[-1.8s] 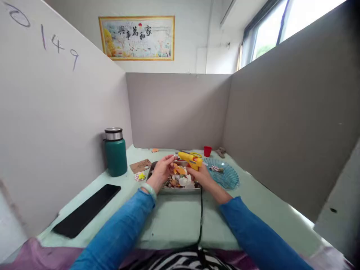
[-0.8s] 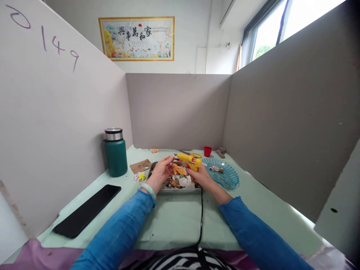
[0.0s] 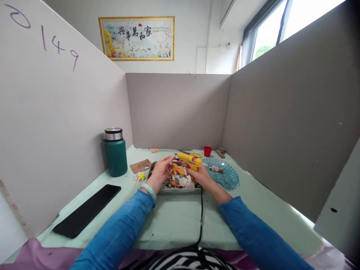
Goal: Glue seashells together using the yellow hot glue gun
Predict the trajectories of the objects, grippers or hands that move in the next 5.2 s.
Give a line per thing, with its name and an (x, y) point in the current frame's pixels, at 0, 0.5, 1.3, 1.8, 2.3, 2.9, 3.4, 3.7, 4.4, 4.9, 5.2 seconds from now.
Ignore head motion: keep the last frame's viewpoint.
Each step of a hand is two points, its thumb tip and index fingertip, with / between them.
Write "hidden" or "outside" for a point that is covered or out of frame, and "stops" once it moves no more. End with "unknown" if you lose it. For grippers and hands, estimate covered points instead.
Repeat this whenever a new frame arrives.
yellow hot glue gun: (191, 160) (191, 160) (191, 159) (194, 157) (207, 136) (203, 138) (200, 153) (193, 160) (191, 162) stops
small white seashell: (173, 158) (173, 158) (173, 157) (173, 159) (193, 200) (151, 162) (179, 158) (176, 159) stops
left hand: (174, 157)/(172, 156) (174, 158)/(172, 156) (173, 156)/(171, 155) (173, 157)/(172, 156) (186, 195)/(186, 195) (148, 162)/(147, 163) (180, 157)/(178, 157) (176, 158)/(174, 157) stops
right hand: (186, 169)/(185, 167) (186, 169)/(184, 168) (186, 168)/(185, 167) (187, 164)/(187, 163) (195, 142)/(197, 140) (192, 146)/(193, 144) (193, 159)/(193, 160) (188, 166)/(190, 168) stops

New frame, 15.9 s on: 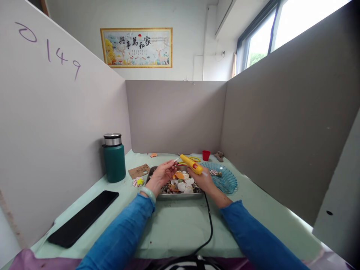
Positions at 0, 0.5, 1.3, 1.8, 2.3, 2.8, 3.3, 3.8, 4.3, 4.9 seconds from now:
yellow hot glue gun: (192, 164) (196, 158) (197, 158) (200, 157) (196, 159) (201, 159) (200, 159) (195, 162) stops
small white seashell: (175, 160) (185, 166) (190, 166) (191, 165) (189, 167) (193, 165) (191, 165) hidden hidden hidden
green speckled seashell: hidden hidden hidden (178, 169) (181, 173) (184, 177) (183, 172) (184, 169) stops
left hand: (175, 162)/(174, 161) (184, 168)/(185, 167) (181, 184)/(185, 183) (179, 167)/(180, 167) (182, 170)/(181, 169) (183, 185)/(186, 180) (186, 175)/(185, 170) (187, 173)/(185, 166) (187, 170)/(185, 165) (186, 170)/(185, 166)

